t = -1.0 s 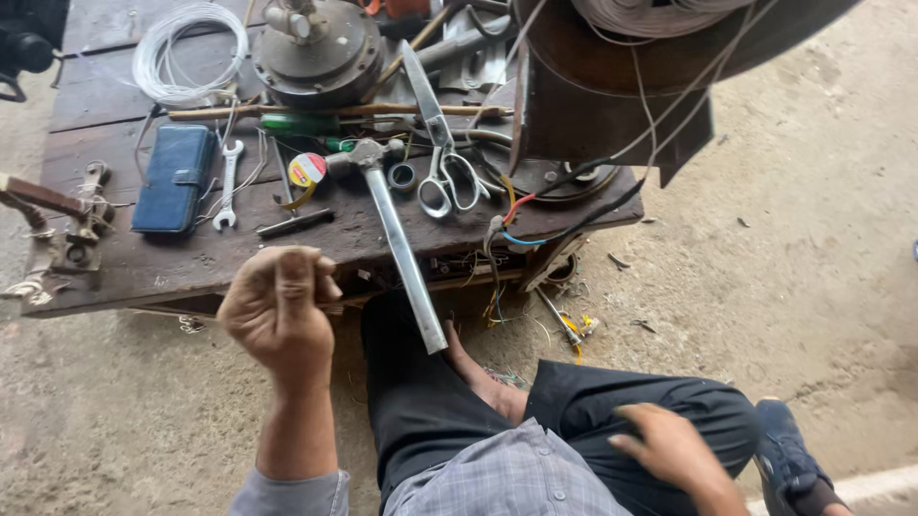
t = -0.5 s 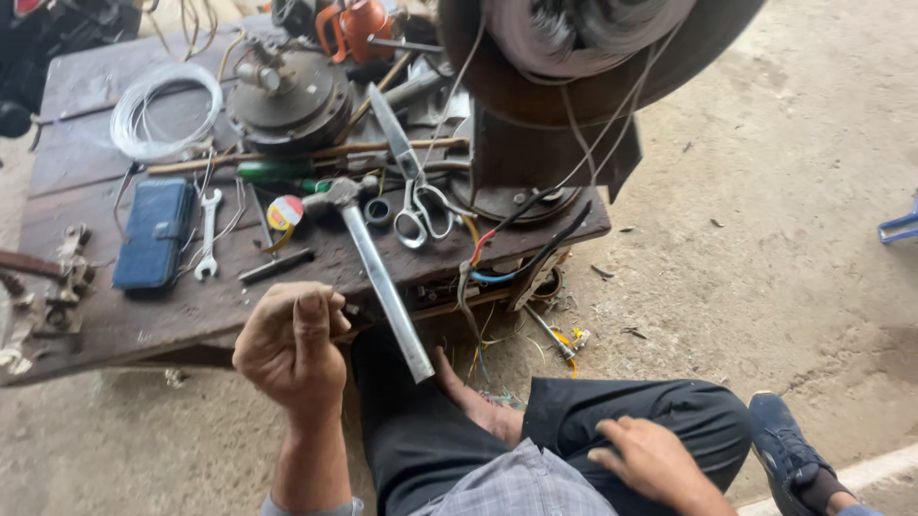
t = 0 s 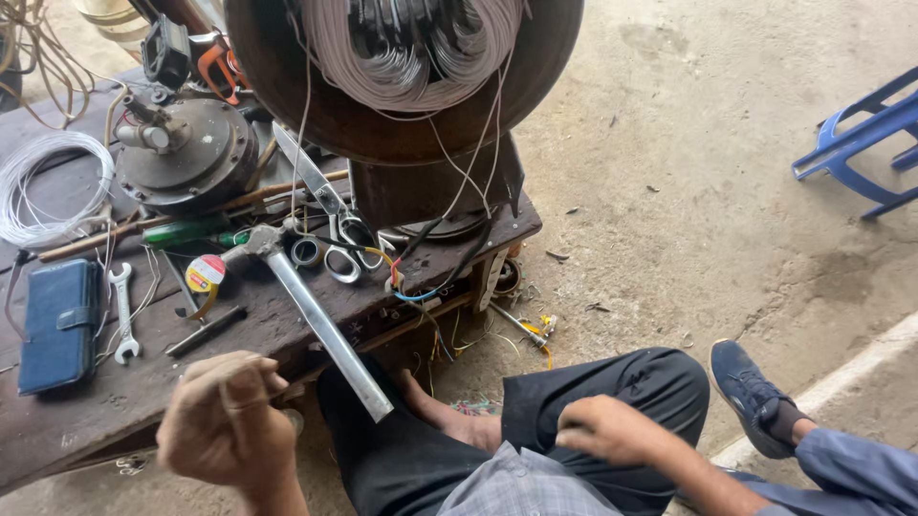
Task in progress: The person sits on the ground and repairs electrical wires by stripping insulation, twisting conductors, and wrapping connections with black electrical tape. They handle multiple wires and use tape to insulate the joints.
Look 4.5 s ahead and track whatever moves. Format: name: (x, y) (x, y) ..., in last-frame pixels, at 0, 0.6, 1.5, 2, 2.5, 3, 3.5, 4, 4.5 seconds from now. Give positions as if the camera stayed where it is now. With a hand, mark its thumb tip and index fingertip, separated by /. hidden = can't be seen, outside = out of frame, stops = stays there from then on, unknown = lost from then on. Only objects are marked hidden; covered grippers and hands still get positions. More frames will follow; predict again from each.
left hand: (242, 362)/(254, 358) (460, 315)/(405, 257) (511, 159)/(460, 95) (456, 111)/(409, 57) (458, 135)/(400, 15) (369, 282)/(269, 242) (449, 396)/(441, 395) (410, 393)/(399, 387) (243, 352)/(180, 337)
right hand: (558, 444)/(563, 433) (498, 464)/(501, 446) (462, 259)/(452, 250) (427, 265)/(433, 261) (429, 271)/(439, 258) (500, 301)/(498, 267) (490, 477)/(492, 455) (486, 441)/(482, 410) (620, 301)/(594, 266)

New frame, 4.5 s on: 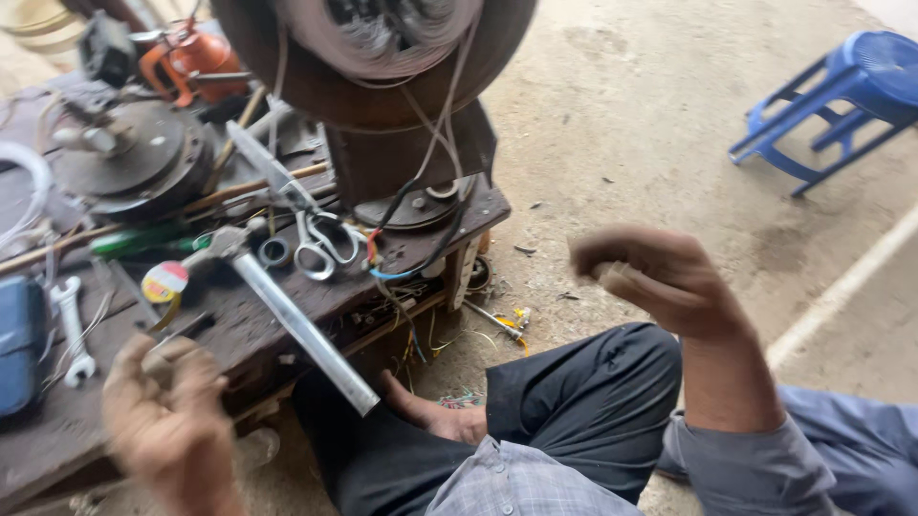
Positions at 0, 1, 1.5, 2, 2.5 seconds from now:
left hand: (213, 369)/(140, 360) (230, 402)/(205, 365) (195, 266)/(109, 200) outside (430, 270)/(388, 211)
right hand: (597, 277)/(568, 248) (512, 453)/(482, 414) (518, 499)/(494, 460) (534, 457)/(507, 425) (506, 207)/(491, 180)

